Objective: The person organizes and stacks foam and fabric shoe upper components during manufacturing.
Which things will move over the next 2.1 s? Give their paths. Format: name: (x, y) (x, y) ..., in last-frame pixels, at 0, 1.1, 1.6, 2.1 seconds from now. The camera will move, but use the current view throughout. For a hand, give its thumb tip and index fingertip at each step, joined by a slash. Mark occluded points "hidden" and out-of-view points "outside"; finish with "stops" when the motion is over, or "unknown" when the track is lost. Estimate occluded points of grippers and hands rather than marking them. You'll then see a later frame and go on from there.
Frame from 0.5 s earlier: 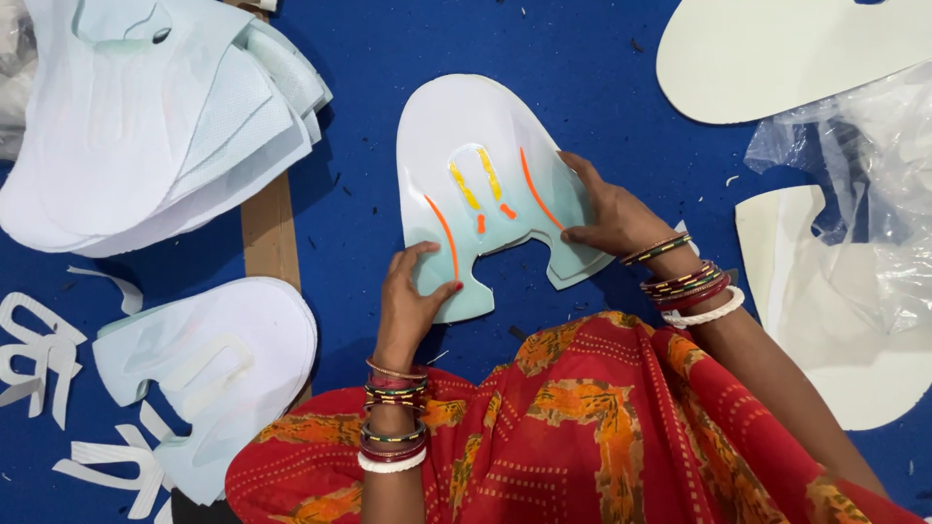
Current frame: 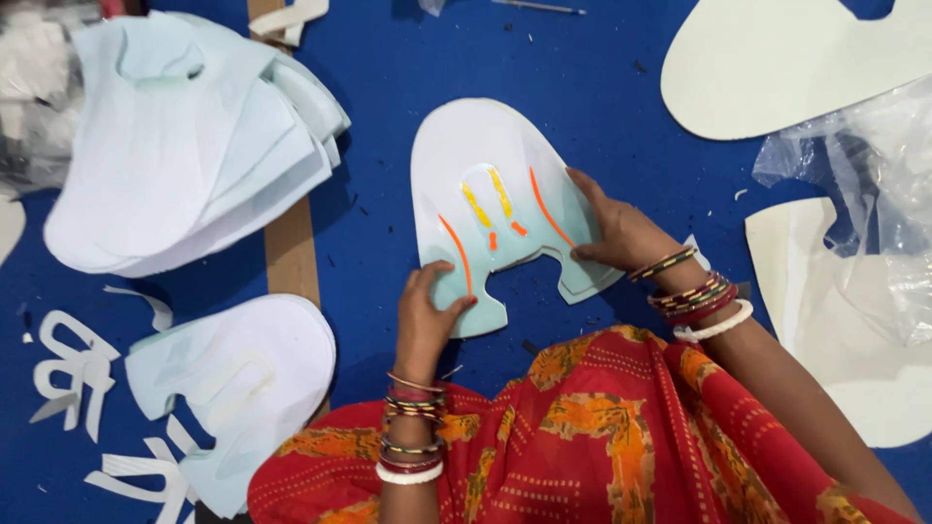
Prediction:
white and mint shoe upper with orange and yellow stripes: (497, 215) (540, 211) stops
right hand: (573, 257)/(574, 166) (512, 185)/(502, 134) (474, 146)/(467, 103) (526, 276)/(512, 233)

